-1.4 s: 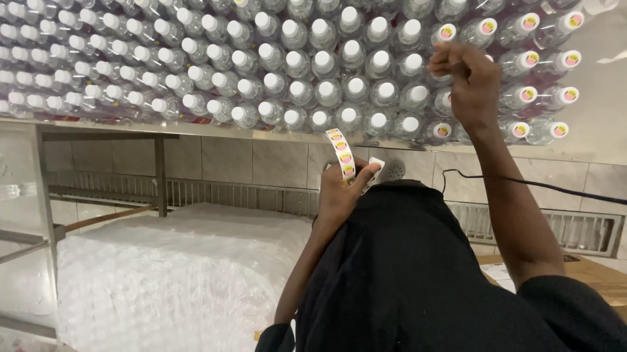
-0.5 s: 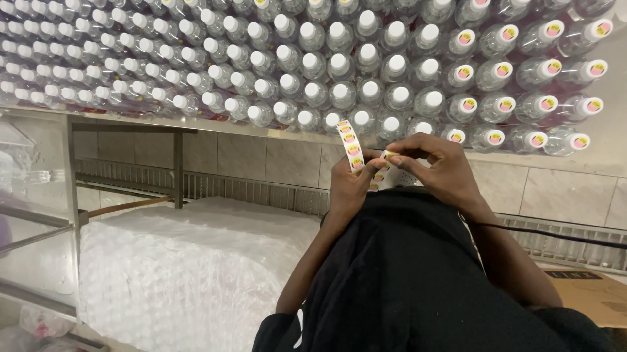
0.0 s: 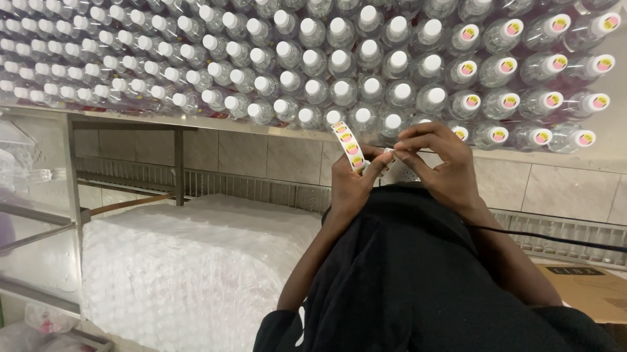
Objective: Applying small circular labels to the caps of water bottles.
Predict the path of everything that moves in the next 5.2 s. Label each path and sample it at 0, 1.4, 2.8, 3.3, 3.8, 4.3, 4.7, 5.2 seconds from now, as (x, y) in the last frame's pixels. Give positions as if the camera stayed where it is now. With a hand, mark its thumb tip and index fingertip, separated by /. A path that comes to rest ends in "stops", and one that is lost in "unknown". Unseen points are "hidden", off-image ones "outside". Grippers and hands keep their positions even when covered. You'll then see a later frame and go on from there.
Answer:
white strips of round pink and yellow labels: (354, 153) (361, 149) (364, 149) (373, 149) (366, 150) (362, 150) (362, 149) (355, 150)
round pink and yellow sticker: hidden hidden hidden (416, 156) (427, 127) stops
round pink and yellow sticker: hidden hidden (409, 144) (420, 143) (433, 113) (435, 110) (437, 108) (436, 96)
left hand: (393, 156)/(386, 154) (398, 155)/(389, 159) (407, 162)/(396, 145) (412, 161)/(402, 155) (405, 163)/(393, 159) (399, 162)/(389, 159) (399, 162)/(389, 159) (391, 161)/(382, 163)
right hand: (395, 152)/(398, 143) (400, 156)/(409, 115) (406, 159)/(420, 115) (416, 155)/(435, 113) (427, 122)/(440, 91) (427, 121)/(429, 101) (433, 108)/(442, 87) (439, 93)/(449, 72)

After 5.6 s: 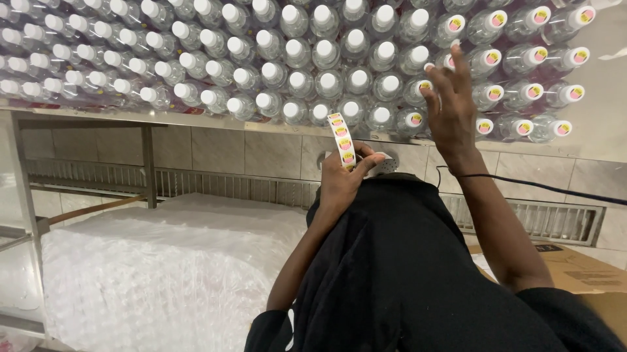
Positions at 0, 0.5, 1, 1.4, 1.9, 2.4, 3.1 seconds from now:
white strips of round pink and yellow labels: (345, 146) (343, 145) (337, 144) (339, 144) (334, 144) (331, 146) (325, 143)
round pink and yellow sticker: (429, 67) (428, 57) (422, 54) stops
left hand: (382, 155)/(371, 157) (378, 154)/(368, 158) (374, 154)/(365, 156) (376, 153)/(367, 156) (371, 152)/(362, 155) (368, 154)/(360, 156) (362, 143)/(358, 138)
right hand: (425, 85)/(429, 69) (428, 52)/(439, 33) (419, 50)/(431, 25) (415, 54)/(425, 24) (427, 27)/(430, 17) (418, 10)/(423, 15) (415, 28)/(407, 21)

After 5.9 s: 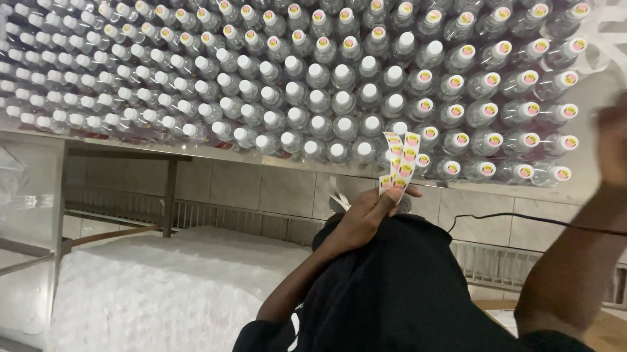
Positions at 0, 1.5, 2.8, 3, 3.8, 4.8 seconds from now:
white strips of round pink and yellow labels: (401, 166) (385, 177) (393, 196) (393, 199) (353, 182) (358, 181)
left hand: (397, 189)/(418, 194) (386, 181)/(403, 199) (407, 217)/(406, 222) (410, 220)/(407, 225) (388, 184)/(381, 185) (401, 187)/(393, 182)
right hand: (620, 101)/(593, 89) (427, 176)/(422, 166) (424, 229)/(409, 221) (424, 232)/(412, 225) (412, 199)/(415, 191) (403, 183)/(412, 156)

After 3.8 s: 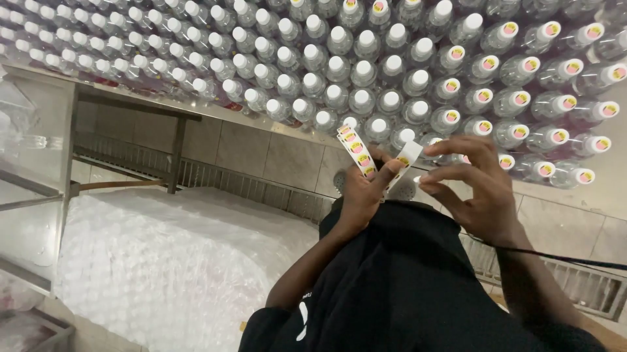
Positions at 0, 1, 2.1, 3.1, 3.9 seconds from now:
white strips of round pink and yellow labels: (362, 159) (368, 158) (368, 156) (367, 163) (340, 173)
left hand: (399, 165)/(391, 165) (412, 169)/(404, 163) (416, 171)/(403, 170) (406, 180)/(396, 181) (371, 181)/(364, 183)
right hand: (422, 183)/(427, 175) (414, 165)/(428, 137) (420, 170)/(441, 128) (475, 112)/(504, 81) (477, 11)/outside

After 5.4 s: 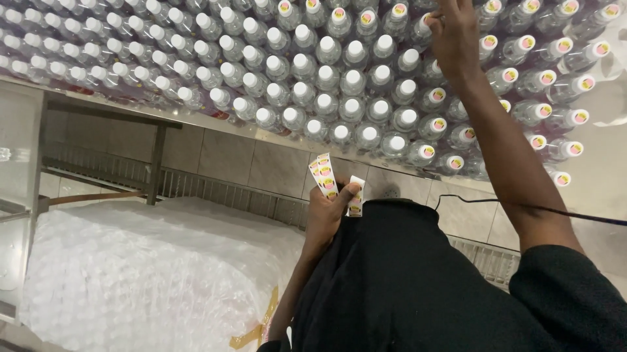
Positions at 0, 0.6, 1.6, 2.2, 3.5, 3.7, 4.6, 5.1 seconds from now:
white strips of round pink and yellow labels: (326, 179) (328, 181) (331, 184) (328, 184) (332, 181) (328, 176) (348, 179) (350, 176)
left hand: (357, 185)/(350, 187) (359, 185)/(351, 189) (362, 189)/(353, 191) (361, 190)/(354, 194) (364, 183)/(356, 192) (365, 178)/(358, 186) (387, 184)/(380, 182) (394, 185)/(381, 170)
right hand: (432, 17)/outside (436, 4)/(442, 13) (413, 55)/(415, 35) (415, 68)/(422, 65) (412, 76)/(412, 72) (386, 149)/(381, 136) (391, 184)/(390, 177) (395, 183)/(397, 164)

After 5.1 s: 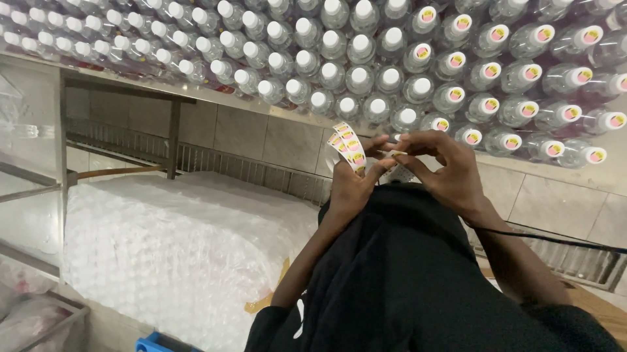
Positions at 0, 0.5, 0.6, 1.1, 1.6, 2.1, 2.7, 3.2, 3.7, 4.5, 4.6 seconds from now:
left hand: (397, 159)/(385, 143) (397, 155)/(389, 155) (398, 152)/(390, 157) (401, 160)/(394, 142) (396, 154)/(394, 146) (401, 157)/(393, 159) (408, 161)/(400, 158) (397, 169)/(390, 168) (380, 168)/(376, 170) (376, 161)/(372, 164) (376, 160)/(372, 163)
right hand: (398, 157)/(400, 137) (398, 152)/(403, 138) (398, 154)/(406, 132) (400, 150)/(409, 118) (401, 153)/(408, 123) (407, 155)/(416, 127) (407, 159)/(411, 138) (432, 125)/(453, 103) (408, 110)/(414, 93) (425, 83)/(430, 67) (426, 80)/(431, 63)

